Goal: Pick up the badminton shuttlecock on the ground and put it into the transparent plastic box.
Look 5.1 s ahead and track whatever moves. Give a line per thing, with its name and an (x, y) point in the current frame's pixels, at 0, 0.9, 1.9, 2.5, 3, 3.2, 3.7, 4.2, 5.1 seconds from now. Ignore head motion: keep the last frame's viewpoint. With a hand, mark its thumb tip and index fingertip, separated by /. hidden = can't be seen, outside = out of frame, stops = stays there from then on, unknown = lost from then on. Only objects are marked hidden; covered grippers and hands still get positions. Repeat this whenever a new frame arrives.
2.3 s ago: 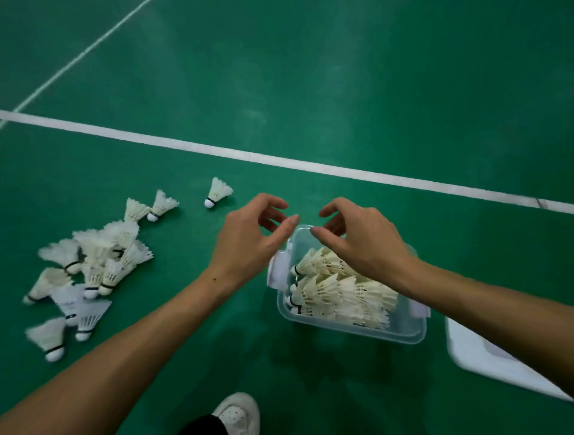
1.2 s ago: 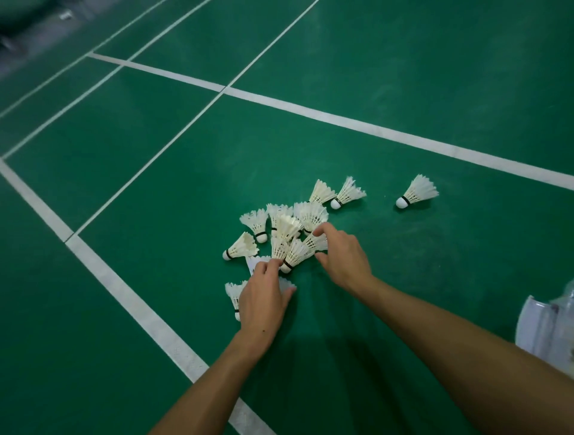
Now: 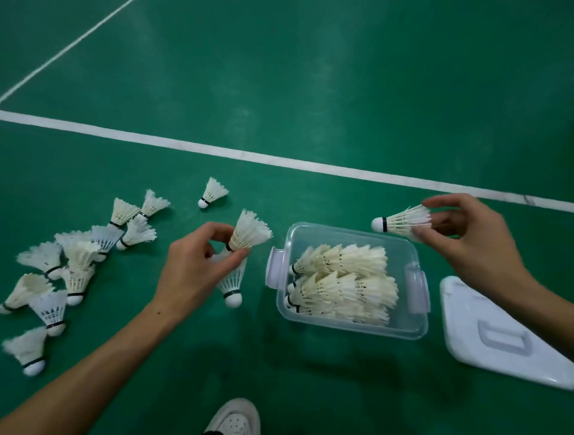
white feather shuttlecock: (403, 222) (309, 306) (314, 303) stops
white feather shuttlecock: (247, 233) (286, 248) (353, 259) (329, 297) (327, 301) (331, 305) stops
white plastic shuttlecock: (231, 278) (266, 291) (303, 291) (295, 275) (302, 271) (310, 265) (339, 275) (385, 288) (341, 305)
left hand: (246, 253)/(237, 239) (282, 269)/(277, 251) (332, 276)/(326, 255) (311, 282)/(304, 258) (319, 285)/(314, 256) (328, 284)/(328, 250) (354, 293)/(365, 239) (318, 302)/(321, 279) (325, 307)/(317, 290)
right hand: (413, 233)/(424, 209) (323, 313)/(320, 286) (360, 273)/(373, 246) (339, 312)/(344, 285) (336, 316)/(337, 286) (358, 300)/(357, 275) (352, 292)/(349, 259) (393, 303)/(402, 277) (348, 323)/(350, 287)

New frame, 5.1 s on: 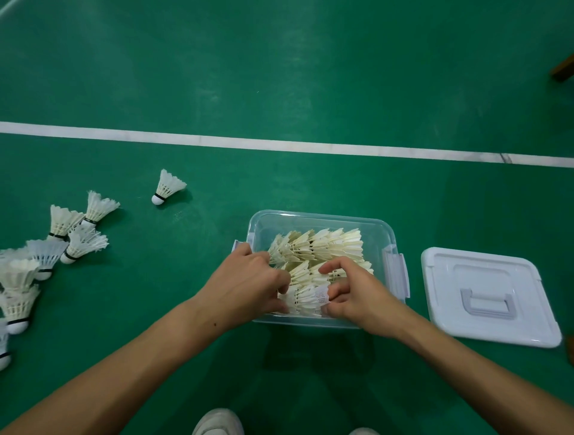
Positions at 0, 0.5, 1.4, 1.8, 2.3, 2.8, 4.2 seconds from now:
white plastic shuttlecock: outside outside outside outside outside outside (289, 259)
white feather shuttlecock: hidden outside outside outside outside outside (261, 316)
white feather shuttlecock: (18, 309) (18, 309) (18, 309) (18, 309) (8, 313) (48, 315) (340, 301)
cream feather shuttlecock: (18, 274) (18, 274) (18, 274) (18, 274) (8, 279) (46, 276) (154, 264)
left hand: (294, 302)/(285, 284) (294, 257)/(279, 240) outside outside outside outside (286, 283)/(280, 277)
right hand: (321, 314)/(321, 276) (316, 265)/(315, 232) outside (10, 315)/(12, 298) (6, 312)/(13, 299) (49, 314)/(65, 310) (344, 303)/(355, 306)

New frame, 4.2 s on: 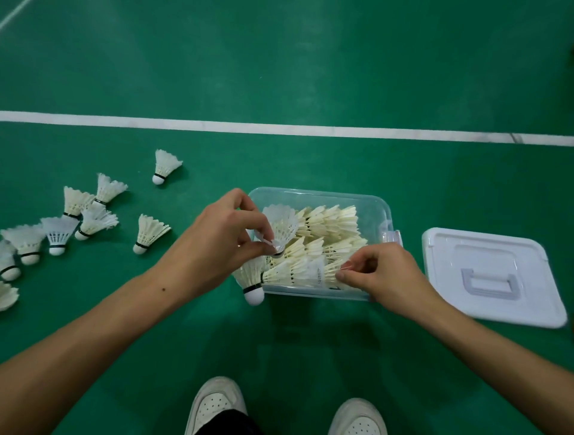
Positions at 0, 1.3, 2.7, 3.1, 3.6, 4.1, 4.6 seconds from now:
white plastic shuttlecock: (280, 227) (326, 238) (345, 277) stops
white feather shuttlecock: (251, 279) (294, 271) (284, 271) (313, 257) (381, 242) (388, 261) (356, 273)
left hand: (277, 249)/(271, 244) (326, 243)/(328, 222) (315, 248)/(320, 212) (343, 234)/(349, 185) (352, 256)/(350, 227) (353, 281)/(358, 246) (341, 281)/(347, 251)
right hand: (337, 274)/(348, 277) (335, 246)/(333, 222) (351, 269)/(351, 234) (339, 254)/(335, 215) (391, 251)/(399, 225) (390, 268)/(398, 240) (363, 278)/(367, 249)

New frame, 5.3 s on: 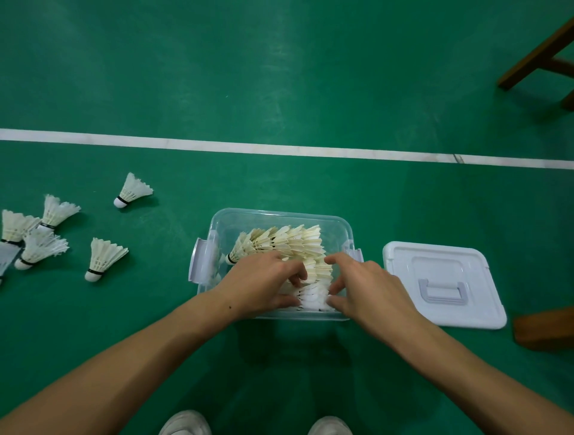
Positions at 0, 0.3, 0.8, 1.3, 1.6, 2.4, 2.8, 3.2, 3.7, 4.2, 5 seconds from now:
cream feather shuttlecock: (104, 257) (104, 257) (104, 257) (104, 257) (100, 260) (170, 233) (278, 227) (241, 251) (231, 245) stops
frayed white feather shuttlecock: (40, 247) (40, 247) (40, 247) (40, 247) (43, 244) (73, 239) (147, 233) (171, 241) (176, 254) (190, 262) (226, 290)
frayed white feather shuttlecock: (56, 212) (56, 212) (56, 212) (56, 212) (56, 212) (67, 208) (138, 195) (149, 200) (159, 213) (184, 219) (235, 241)
left hand: (303, 296)/(308, 271) (306, 290)/(306, 266) (201, 256)/(192, 241) (26, 267)/(4, 250) (52, 255)/(23, 219) (86, 239)/(75, 225) (161, 249)/(155, 217) (191, 259)/(178, 222) (197, 271)/(185, 236) (207, 284)/(204, 249) (242, 314)/(248, 267)
right hand: (329, 293)/(324, 257) (330, 272)/(332, 248) (225, 249)/(224, 236) (90, 256)/(99, 237) (98, 249)/(97, 225) (173, 229)/(161, 205) (285, 229)/(292, 200) (245, 251)/(253, 231) (232, 234)/(233, 220) (240, 236)/(251, 217) (242, 246)/(247, 225)

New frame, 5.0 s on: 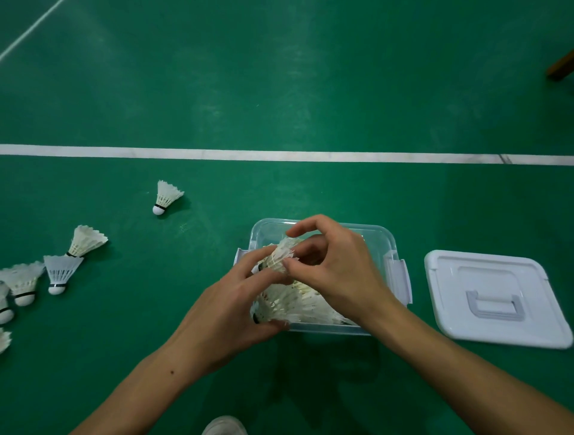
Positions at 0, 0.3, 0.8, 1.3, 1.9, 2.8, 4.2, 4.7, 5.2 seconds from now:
frayed white feather shuttlecock: (272, 303) (249, 287) (251, 280) (267, 260) (327, 249) (399, 238) (362, 250) hidden hidden
frayed white feather shuttlecock: (281, 254) (291, 249) (296, 251) (303, 250) hidden hidden hidden hidden hidden
left hand: (289, 329)/(295, 281) (266, 310)/(258, 270) (267, 310)/(256, 254) (270, 287)/(267, 235) (334, 268)/(337, 212) (350, 257)/(357, 229) (359, 270)/(354, 231) (272, 239)/(256, 216) (66, 255)/(44, 247)
right hand: (289, 260)/(293, 238) (299, 248)/(307, 236) (284, 262)/(293, 243) (302, 263)/(306, 232) (333, 263)/(337, 237) (413, 245)/(427, 230) (380, 243)/(390, 226) (306, 229)/(312, 208) (140, 222)/(148, 211)

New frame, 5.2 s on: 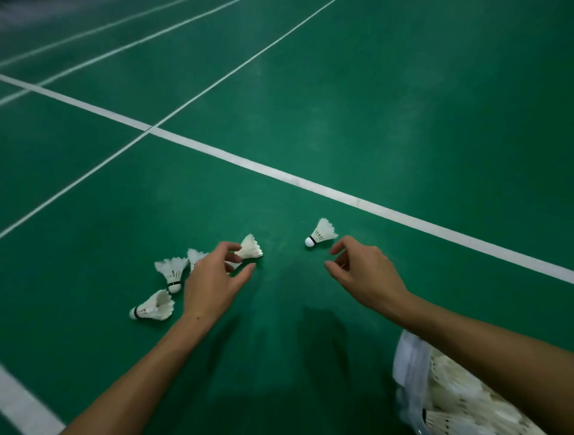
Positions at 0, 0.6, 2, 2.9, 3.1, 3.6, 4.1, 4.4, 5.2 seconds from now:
white feather shuttlecock: (321, 233) (321, 233) (469, 371) hidden hidden (494, 377) stops
cream feather shuttlecock: (248, 248) (248, 248) (447, 325) outside outside outside outside outside outside
white plastic shuttlecock: (230, 266) (230, 266) (430, 373) (562, 391) outside outside outside outside outside
left hand: (255, 266)/(241, 252) (252, 259)/(239, 243) (448, 361)/(433, 346) outside/(554, 375) outside/(571, 381) outside outside outside outside
right hand: (326, 263)/(333, 254) (329, 235)/(340, 216) (492, 385)/(496, 363) outside outside outside outside outside outside

